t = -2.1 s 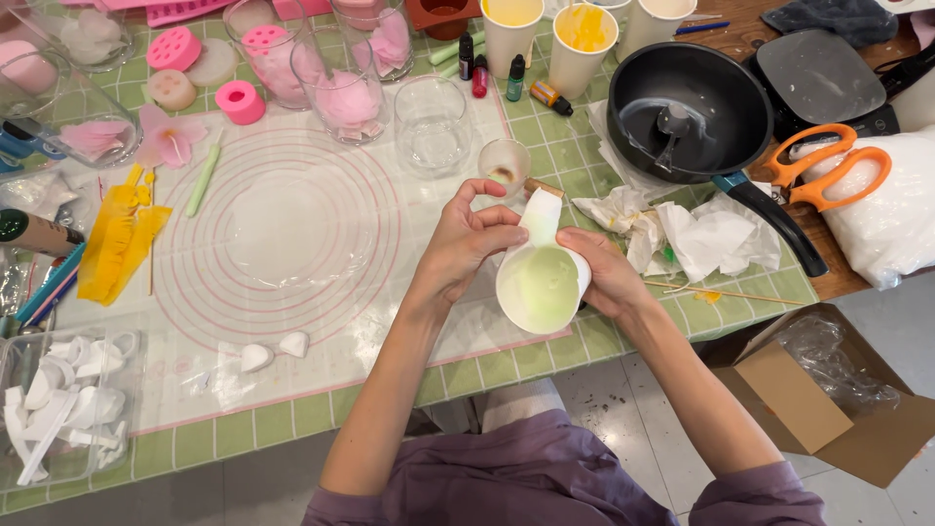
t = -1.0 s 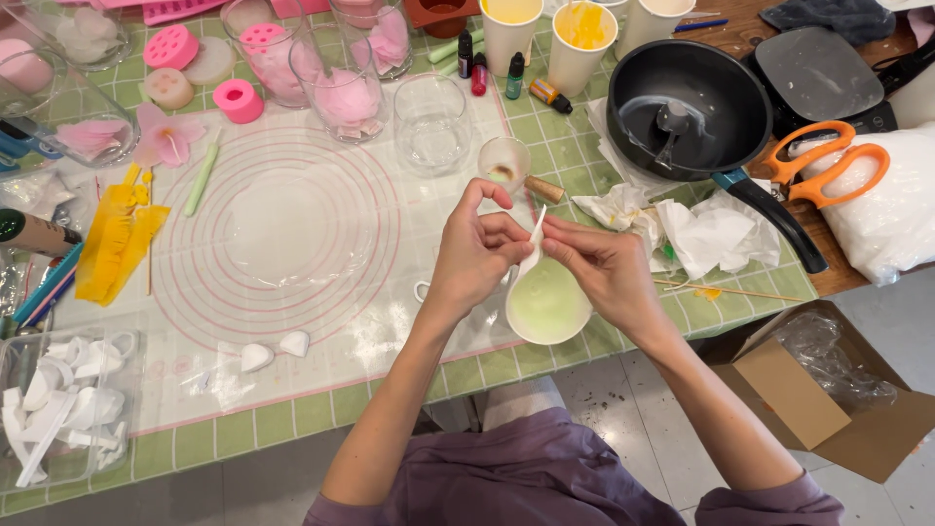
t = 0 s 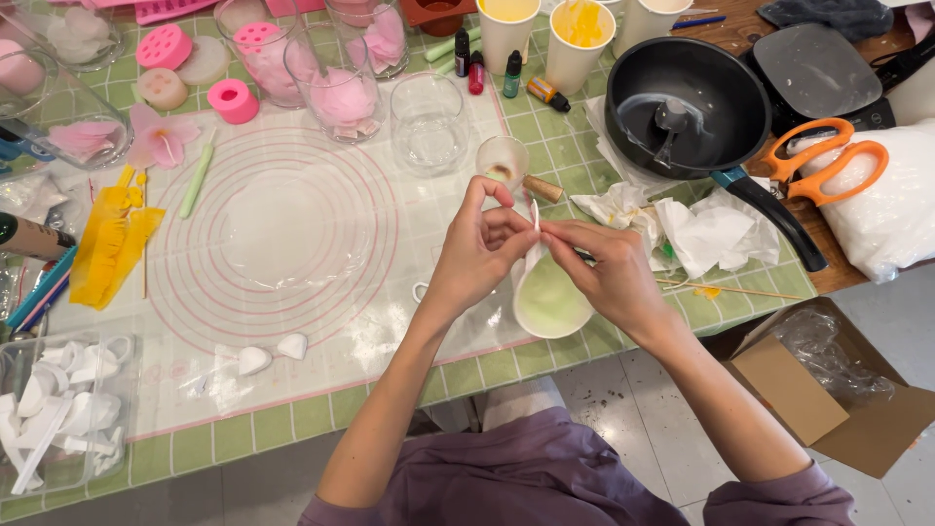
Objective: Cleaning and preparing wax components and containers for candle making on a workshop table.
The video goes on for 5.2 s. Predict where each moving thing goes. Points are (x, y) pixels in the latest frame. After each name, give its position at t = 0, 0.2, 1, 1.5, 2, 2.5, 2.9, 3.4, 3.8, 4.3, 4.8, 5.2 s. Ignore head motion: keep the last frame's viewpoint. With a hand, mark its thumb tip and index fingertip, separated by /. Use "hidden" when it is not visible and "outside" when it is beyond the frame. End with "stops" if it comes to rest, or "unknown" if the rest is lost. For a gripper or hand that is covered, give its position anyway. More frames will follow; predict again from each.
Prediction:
white paper cup with pale green wax: (551, 297) (552, 296) (547, 279) (548, 275) (548, 274) (551, 277) (554, 279) (555, 280) (552, 282) (558, 288) (553, 291) (553, 294)
left hand: (535, 232)/(509, 208) (533, 221)/(510, 202) (535, 223)/(505, 213) (531, 226)/(500, 219) (529, 229)/(496, 224) (533, 234)/(500, 232) (532, 240)/(498, 241) (532, 246)/(497, 249) (525, 248)/(492, 252) (545, 252)/(503, 245) (526, 247)/(500, 240) (522, 251)/(499, 246)
right hand: (551, 243)/(545, 223) (543, 245)/(540, 228) (551, 237)/(548, 224) (550, 235)/(547, 226) (548, 233)/(542, 229) (551, 234)/(544, 226) (557, 226)/(549, 228) (552, 233)/(545, 232) (562, 227)/(555, 230) (546, 238)/(548, 238) (543, 232)/(547, 235) (558, 237)/(564, 222)

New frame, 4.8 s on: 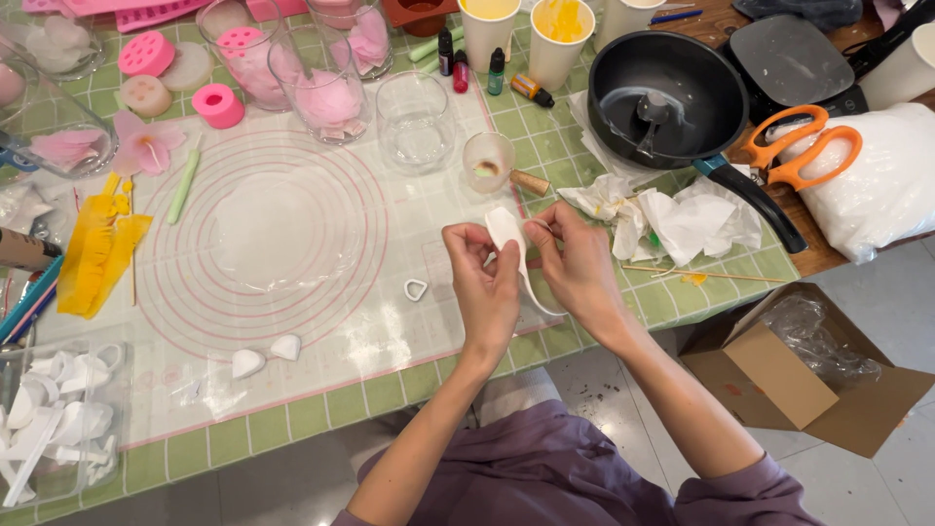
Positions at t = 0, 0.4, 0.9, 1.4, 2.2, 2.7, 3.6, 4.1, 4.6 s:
white paper cup with pale green wax: (541, 285) (541, 288) (535, 278) (535, 276) (472, 292) (503, 262) (566, 243) (567, 237) (560, 251)
torn paper cup wall strip with green wax patch: hidden hidden hidden hidden hidden hidden (552, 181) (573, 158) (593, 170)
left hand: (513, 242)/(487, 237) (509, 246)/(486, 242) (518, 211)/(498, 199) (510, 203)/(493, 191) (452, 232)/(425, 218) (479, 198)/(446, 188) (554, 176)/(549, 195) (574, 142)/(576, 166) (606, 170)/(596, 173)
right hand: (529, 227)/(533, 230) (543, 231)/(548, 216) (575, 241)/(546, 216) (561, 237)/(555, 224) (496, 149)/(501, 142) (573, 189)/(544, 190) (571, 230)/(577, 207) (589, 223)/(591, 188) (599, 210)/(569, 207)

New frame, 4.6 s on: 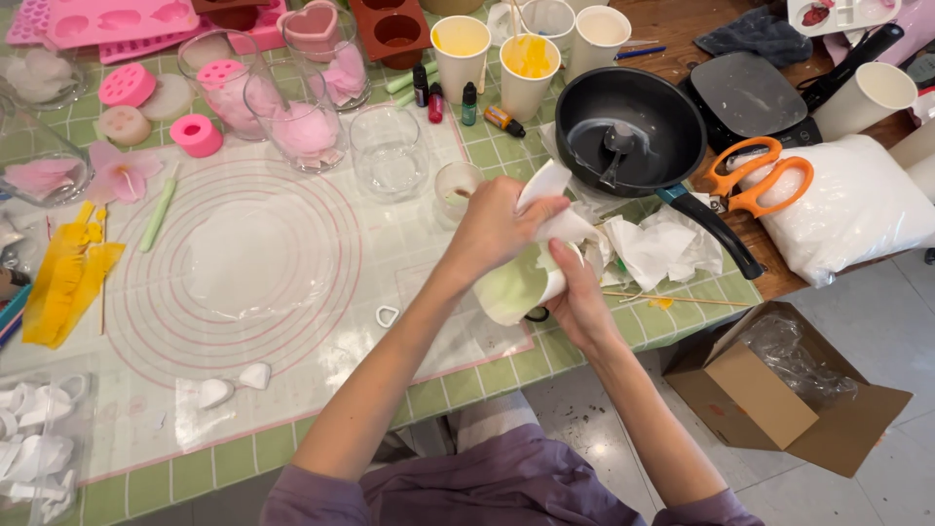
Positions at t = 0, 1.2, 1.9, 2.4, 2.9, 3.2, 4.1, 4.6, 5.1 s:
white paper cup with pale green wax: (524, 282) (532, 285) (516, 266) (501, 280) (493, 285) (510, 295) hidden hidden hidden
torn paper cup wall strip with green wax patch: (552, 205) (499, 205) (506, 158) (428, 185) (415, 177) (364, 163) (431, 194) (500, 144) (571, 107)
left hand: (564, 205)/(556, 207) (496, 124)/(480, 149) (497, 160)/(495, 160) (402, 159)/(423, 170) (391, 157)/(414, 172) (322, 147)/(343, 164) (417, 163)/(415, 153) (482, 114)/(463, 93) (511, 231)/(529, 200)
right hand: (561, 242)/(534, 238) (539, 271)/(529, 250) (526, 237)/(506, 234) (517, 275)/(495, 237) (490, 261)/(476, 241) (521, 284)/(500, 254) (483, 245)/(483, 235) (514, 229)/(491, 232) (561, 171)/(541, 162)

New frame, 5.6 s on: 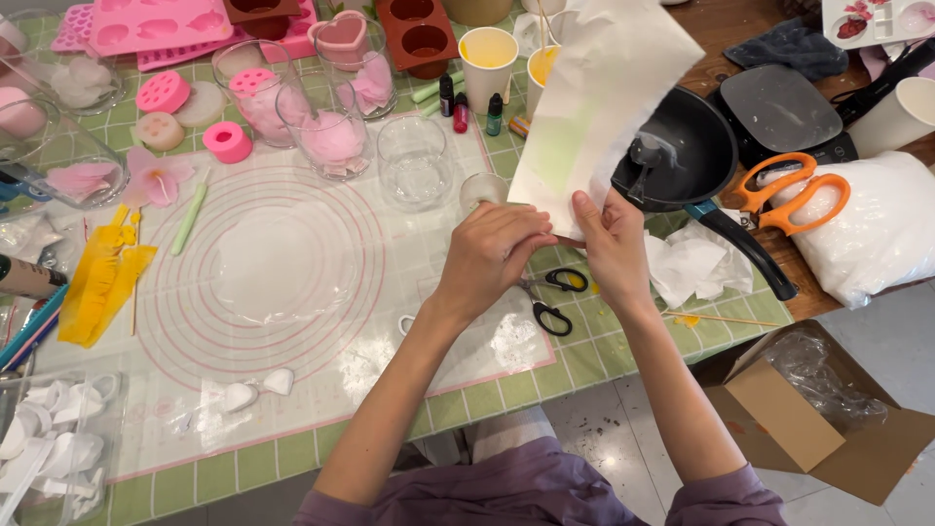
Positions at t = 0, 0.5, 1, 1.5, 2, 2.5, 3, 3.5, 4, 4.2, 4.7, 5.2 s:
torn paper cup wall strip with green wax patch: (599, 114) (612, 120) (612, 122) (607, 134) (665, 121) (651, 132) (661, 119) (691, 115) (709, 125) (712, 127) (713, 110) (648, 129)
left hand: (552, 240)/(546, 225) (536, 220)/(535, 217) (533, 199)/(531, 208) (528, 193)/(523, 206) (558, 222)/(551, 219) (552, 229)/(544, 208) (548, 233)/(549, 223) (554, 234)/(552, 229) (559, 229)/(555, 226) (563, 249)/(564, 238) (485, 167)/(477, 155) (499, 166)/(507, 161)
right hand: (580, 192)/(563, 185) (554, 227)/(556, 192) (542, 246)/(546, 202) (546, 257)/(546, 216) (565, 217)/(570, 189) (578, 211)/(574, 195) (569, 203)/(572, 188) (569, 196)/(582, 183) (578, 188)/(596, 176) (584, 184)/(600, 170) (618, 187)/(610, 171) (584, 229)/(573, 210)

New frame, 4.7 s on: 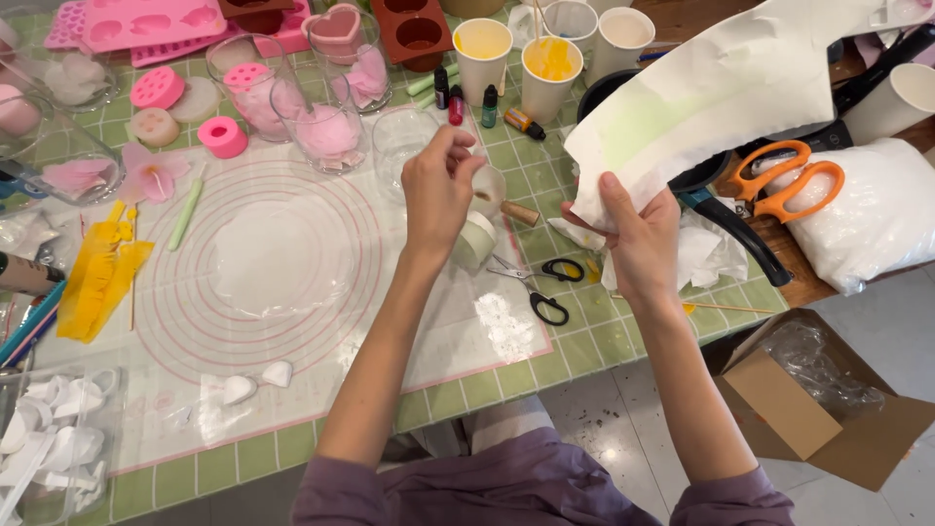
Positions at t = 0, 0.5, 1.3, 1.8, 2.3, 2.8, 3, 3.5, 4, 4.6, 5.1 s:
torn paper cup wall strip with green wax patch: (704, 96) (640, 117) (580, 198) (575, 202) (536, 209) (516, 154) (564, 122) (524, 86) (534, 85) (569, 107) (558, 116)
left hand: (478, 158)/(470, 146) (492, 156)/(500, 151) (522, 242)/(532, 239) (519, 241)/(532, 237) (482, 213)/(495, 214) (469, 190)/(477, 187) (476, 173)/(476, 187) (501, 121)/(508, 117) (513, 141)/(518, 141) (529, 168)/(539, 155) (539, 186)/(547, 175)
right hand: (611, 175)/(602, 160) (577, 218)/(567, 199) (633, 172)/(611, 163) (626, 168)/(597, 161) (594, 180)/(567, 177) (572, 189)/(559, 222) (592, 201)/(583, 222) (507, 161)/(524, 117) (522, 159)/(530, 127) (541, 173)/(561, 128) (555, 181)/(564, 152)

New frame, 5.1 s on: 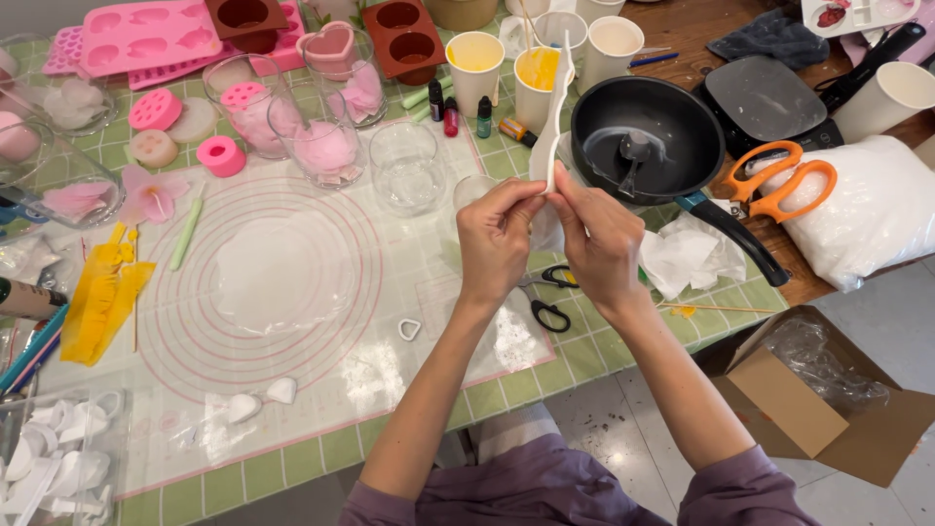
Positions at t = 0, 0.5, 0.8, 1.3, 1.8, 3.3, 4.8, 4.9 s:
torn paper cup wall strip with green wax patch: (554, 129) (565, 119) (552, 124) (555, 120) (550, 128) (500, 152) (544, 171) (540, 172)
left hand: (537, 197)/(545, 186) (538, 195)/(546, 183) (536, 198)/(543, 185) (528, 192)/(534, 181) (526, 193)/(532, 181) (391, 181)/(402, 158) (565, 216)/(565, 193) (566, 219)/(564, 196)
right hand: (553, 192)/(560, 164) (559, 194)/(566, 176) (562, 192)/(565, 180) (551, 193)/(553, 174) (551, 187)/(554, 179) (572, 148)/(530, 161) (574, 221)/(568, 206) (573, 224)/(567, 210)

